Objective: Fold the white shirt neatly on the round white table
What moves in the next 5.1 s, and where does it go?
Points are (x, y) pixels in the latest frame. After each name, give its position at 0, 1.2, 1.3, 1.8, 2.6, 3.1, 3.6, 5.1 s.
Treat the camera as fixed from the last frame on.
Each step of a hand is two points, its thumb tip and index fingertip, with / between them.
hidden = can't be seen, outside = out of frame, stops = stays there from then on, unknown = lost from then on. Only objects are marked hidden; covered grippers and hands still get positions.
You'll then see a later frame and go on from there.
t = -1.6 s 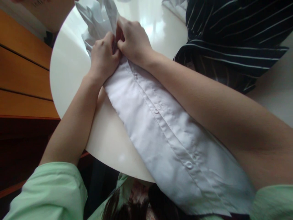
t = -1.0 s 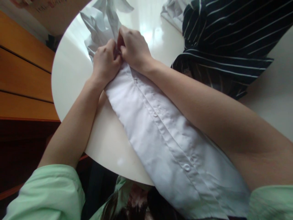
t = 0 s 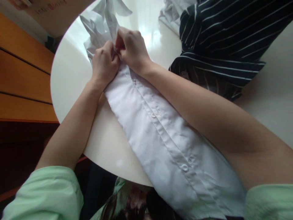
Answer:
left hand: (115, 57)/(116, 56) (119, 60)/(118, 50) (117, 59)/(118, 49) (118, 59)/(119, 51) (118, 58)/(121, 51) (119, 59)/(120, 54) (118, 58)/(119, 54) (120, 54)/(122, 56)
right hand: (123, 49)/(113, 47) (121, 56)/(111, 47) (121, 55)/(111, 47) (123, 53)/(113, 48) (122, 50)/(115, 47) (122, 50)/(115, 47) (120, 49)/(115, 44) (124, 48)/(114, 48)

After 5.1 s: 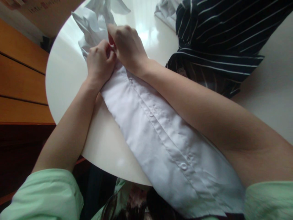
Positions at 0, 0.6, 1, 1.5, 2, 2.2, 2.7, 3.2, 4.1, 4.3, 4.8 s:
left hand: (115, 52)/(117, 54) (111, 55)/(113, 54) (111, 55)/(111, 55) (113, 53)/(113, 52) (114, 52)/(113, 53) (115, 51)/(112, 54) (114, 52)/(114, 53) stops
right hand: (118, 46)/(108, 46) (121, 47)/(113, 46) (123, 47)/(112, 45) (120, 44)/(110, 41) (119, 43)/(111, 38) (118, 43)/(111, 38) (119, 44)/(112, 38) (119, 44)/(112, 40) (120, 46)/(110, 40) (120, 47)/(111, 40) (120, 47)/(112, 42)

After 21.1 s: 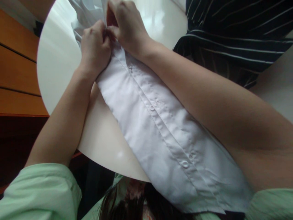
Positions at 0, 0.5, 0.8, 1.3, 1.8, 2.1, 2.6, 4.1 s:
left hand: (112, 35)/(104, 39) (110, 37)/(115, 37) (110, 36)/(115, 37) (110, 37)/(113, 39) (111, 36)/(111, 40) (111, 36)/(115, 39) stops
right hand: (116, 32)/(113, 22) (112, 26)/(110, 20) (111, 28)/(110, 19) (111, 29)/(110, 23) (110, 28)/(108, 24) (112, 30)/(110, 22) stops

